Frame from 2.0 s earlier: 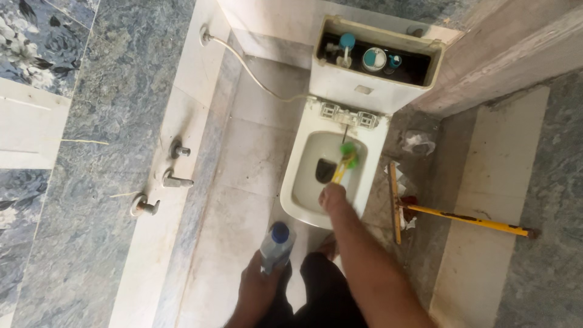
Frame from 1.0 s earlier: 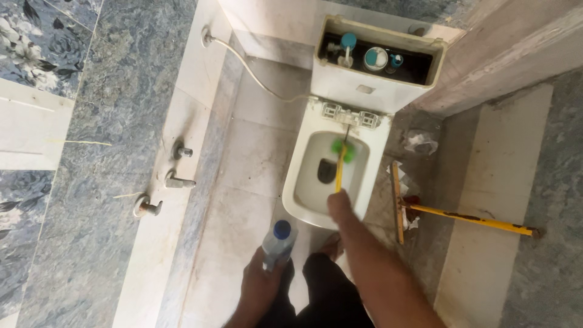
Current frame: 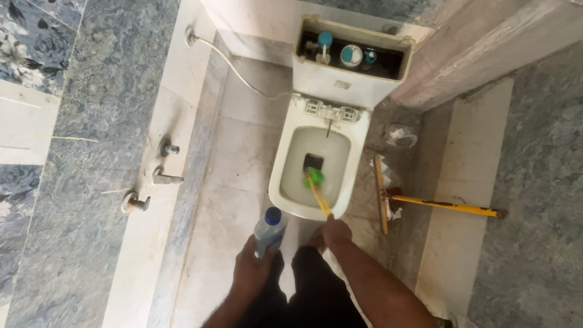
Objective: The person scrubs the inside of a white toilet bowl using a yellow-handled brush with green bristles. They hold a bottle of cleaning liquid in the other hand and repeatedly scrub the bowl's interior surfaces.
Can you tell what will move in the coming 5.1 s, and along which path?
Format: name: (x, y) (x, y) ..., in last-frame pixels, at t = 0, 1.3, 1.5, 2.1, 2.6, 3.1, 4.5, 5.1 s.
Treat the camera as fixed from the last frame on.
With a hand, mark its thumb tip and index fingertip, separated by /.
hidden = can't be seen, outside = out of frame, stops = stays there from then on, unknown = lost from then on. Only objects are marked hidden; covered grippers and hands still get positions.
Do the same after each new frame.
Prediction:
yellow toilet brush with green bristles: (320, 196) (350, 240) (340, 242) (352, 220) (347, 227) (342, 226) (296, 156) (303, 148)
clear cleaner bottle with blue cap: (269, 232) (286, 265) (288, 265) (281, 266) (281, 261) (274, 243) (225, 200) (221, 195)
left hand: (273, 247)/(265, 234) (289, 291)/(278, 267) (291, 290)/(279, 265) (284, 292)/(273, 267) (284, 288)/(271, 262) (275, 268)/(265, 240) (221, 218)/(219, 197) (218, 212)/(214, 193)
right hand: (329, 220)/(331, 222) (372, 273)/(373, 263) (366, 271)/(366, 262) (373, 248)/(371, 242) (370, 248)/(369, 245) (359, 254)/(362, 252) (292, 175)/(293, 180) (299, 160)/(296, 162)

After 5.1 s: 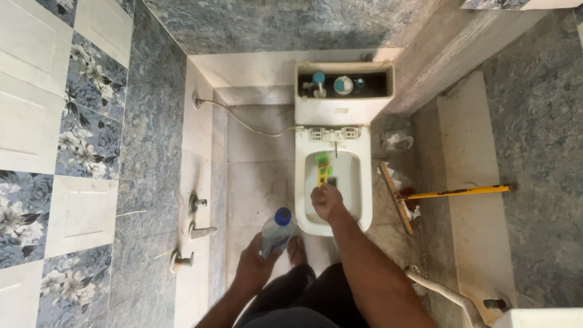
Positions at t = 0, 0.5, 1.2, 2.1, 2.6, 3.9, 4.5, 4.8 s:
yellow toilet brush with green bristles: (323, 172) (327, 173) (321, 179) (331, 234) (355, 241) (378, 250) (381, 253) (383, 242)
clear cleaner bottle with blue cap: (277, 232) (277, 231) (284, 232) (301, 238) (309, 244) (328, 240) (329, 241) (339, 243)
left hand: (280, 248)/(269, 232) (279, 248)/(271, 231) (286, 247)/(278, 231) (294, 260)/(292, 236) (303, 264)/(301, 240) (329, 265)/(315, 238) (334, 265)/(318, 239) (345, 267)/(330, 244)
right hand: (322, 183)/(321, 186) (322, 186)/(321, 185) (318, 198)/(317, 200) (342, 270)/(344, 263) (362, 270)/(371, 259) (397, 281)/(399, 264) (401, 279)/(402, 262) (407, 271)/(408, 258)

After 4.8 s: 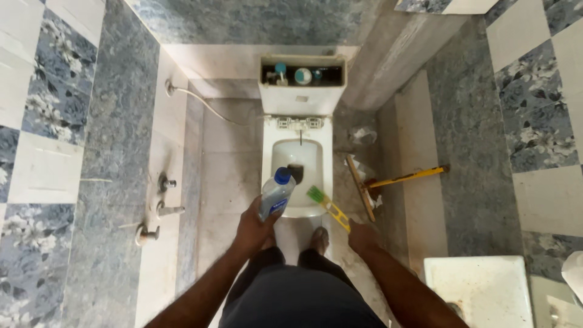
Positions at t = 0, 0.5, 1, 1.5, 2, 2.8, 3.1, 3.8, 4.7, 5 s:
yellow toilet brush with green bristles: (332, 209) (330, 207) (326, 173) (320, 148) (324, 156) (324, 189) (324, 188) (324, 195) (323, 200) (324, 202)
clear cleaner bottle with blue cap: (276, 193) (287, 206) (292, 203) (288, 196) (284, 195) (286, 201) (286, 203) (285, 205) (285, 211) (284, 213)
left hand: (279, 211)/(269, 195) (289, 223)/(279, 206) (293, 218)/(285, 203) (291, 209)/(281, 197) (287, 206)/(275, 194) (288, 217)/(277, 201) (287, 219)/(276, 203) (286, 221)/(274, 205) (285, 227)/(273, 211) (286, 228)/(273, 213)
right hand: (350, 232)/(353, 222) (350, 221)/(351, 216) (343, 189)/(344, 189) (332, 156)/(338, 161) (341, 168)/(343, 171) (341, 202)/(344, 204) (341, 202)/(343, 203) (343, 206)/(344, 206) (343, 214)/(344, 215) (344, 217)/(345, 216)

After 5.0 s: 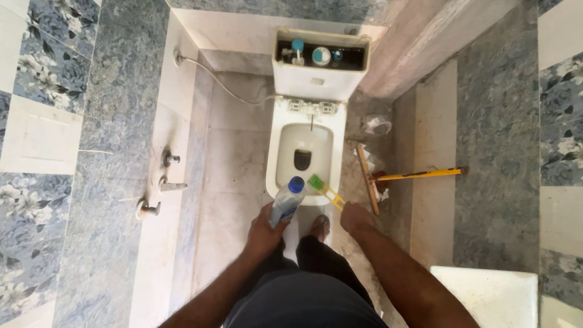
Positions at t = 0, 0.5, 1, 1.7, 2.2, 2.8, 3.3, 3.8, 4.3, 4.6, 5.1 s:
yellow toilet brush with green bristles: (329, 193) (331, 194) (329, 195) (319, 193) (314, 183) (304, 175) (298, 157) (317, 148) (296, 142) (295, 167) (308, 183)
clear cleaner bottle with blue cap: (287, 202) (287, 197) (281, 185) (275, 185) (273, 179) (270, 174) (271, 173) (265, 172) (263, 171) (263, 171) (265, 178)
left hand: (287, 219)/(275, 201) (287, 215)/(278, 199) (283, 202)/(272, 185) (278, 200)/(268, 186) (275, 196)/(264, 180) (273, 188)/(265, 176) (275, 184)/(266, 176) (270, 181)/(261, 173) (268, 179)/(259, 172) (267, 182)/(258, 172) (263, 195)/(254, 178)
right hand: (348, 211)/(349, 210) (348, 214)/(350, 213) (347, 214)/(348, 213) (334, 211)/(336, 211) (320, 205)/(325, 205) (309, 195)/(313, 197) (315, 177)/(314, 167) (315, 173)/(323, 163) (309, 160)/(308, 151) (308, 183)/(310, 180) (311, 206)/(312, 212)

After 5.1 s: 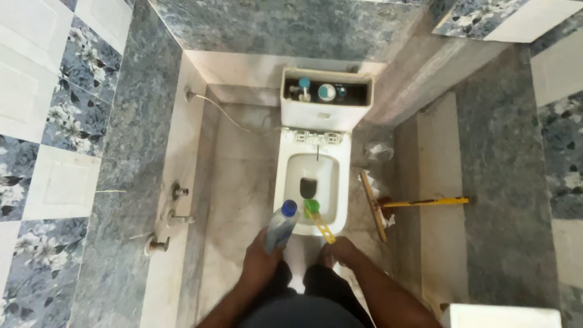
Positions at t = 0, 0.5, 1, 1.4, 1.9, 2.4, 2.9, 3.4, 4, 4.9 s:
yellow toilet brush with green bristles: (320, 224) (329, 240) (336, 243) (332, 244) (336, 244) (346, 241) (364, 236) (363, 228) (362, 213) (362, 197)
clear cleaner bottle with blue cap: (281, 227) (286, 234) (290, 235) (288, 237) (287, 235) (291, 239) (304, 239) (315, 238) (317, 231) (318, 223)
left hand: (279, 245)/(270, 226) (282, 254)/(276, 231) (287, 255)/(278, 233) (286, 257)/(277, 235) (284, 257)/(275, 234) (291, 260)/(281, 238) (303, 259)/(293, 241) (315, 257)/(304, 237) (318, 249)/(305, 229) (320, 241)/(306, 224)
right hand: (324, 248)/(324, 254) (344, 265)/(344, 267) (348, 270)/(350, 269) (347, 272)/(348, 269) (351, 271)/(351, 264) (365, 274)/(366, 256) (379, 275)/(383, 265) (376, 255)/(382, 253) (374, 241)/(379, 238) (368, 222)/(375, 220)

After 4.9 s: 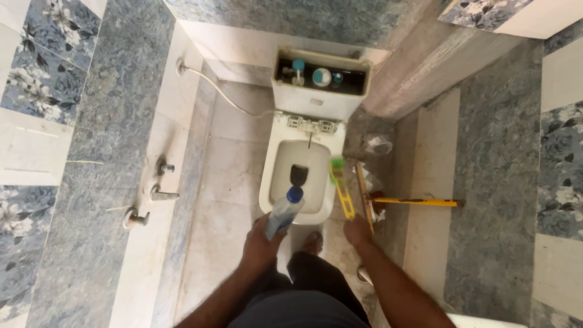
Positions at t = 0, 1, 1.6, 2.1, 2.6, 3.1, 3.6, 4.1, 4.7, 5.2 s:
yellow toilet brush with green bristles: (343, 190) (334, 160) (339, 187) (340, 212) (332, 230) (317, 239) (305, 242) (288, 236) (273, 229) (271, 216)
clear cleaner bottle with blue cap: (285, 212) (279, 210) (279, 213) (277, 219) (264, 218) (251, 216) (246, 212) (237, 208) (224, 203) (217, 205)
left hand: (284, 231)/(273, 212) (280, 229)/(268, 210) (280, 232)/(269, 212) (275, 238)/(266, 218) (259, 238)/(252, 217) (245, 238)/(241, 216) (239, 233)/(236, 209) (230, 229)/(228, 208) (219, 225)/(215, 205) (212, 226)/(208, 206)
right hand: (346, 215)/(353, 214) (335, 185)/(337, 189) (345, 211)/(345, 217) (346, 237)/(347, 241) (335, 259)/(335, 265) (323, 268)/(323, 277) (310, 269)/(308, 277) (284, 262)/(291, 266) (282, 257)/(290, 251) (280, 242)/(286, 239)

